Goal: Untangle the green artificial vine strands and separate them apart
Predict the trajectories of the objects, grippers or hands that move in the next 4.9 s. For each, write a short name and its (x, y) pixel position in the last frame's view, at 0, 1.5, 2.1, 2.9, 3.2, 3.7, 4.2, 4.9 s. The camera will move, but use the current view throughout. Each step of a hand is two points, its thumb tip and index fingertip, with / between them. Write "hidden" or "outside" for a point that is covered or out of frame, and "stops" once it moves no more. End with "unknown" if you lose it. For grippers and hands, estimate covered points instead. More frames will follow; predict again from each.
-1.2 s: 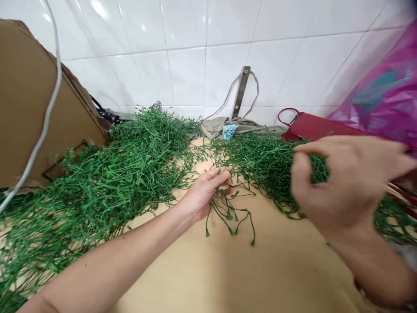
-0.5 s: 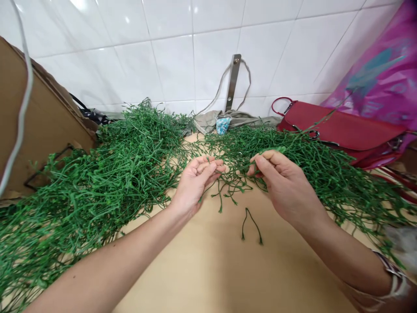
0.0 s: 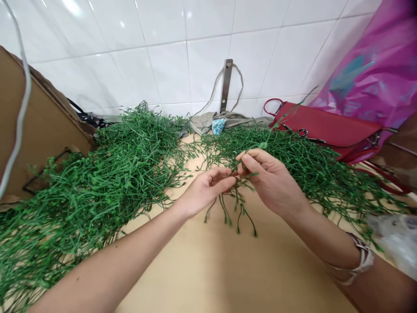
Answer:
green artificial vine strand: (240, 177) (223, 176) (223, 175) (217, 172) (222, 173) (219, 176) (220, 177) (214, 168)
left hand: (240, 179)/(238, 176) (229, 167)/(221, 173) (227, 172)/(222, 173) (226, 169)/(218, 169) (229, 172)/(218, 171) (223, 168)/(213, 165) (224, 167)/(216, 167) (207, 152)/(199, 158)
right hand: (241, 155)/(239, 163) (226, 178)/(226, 177) (227, 175)/(228, 180) unknown

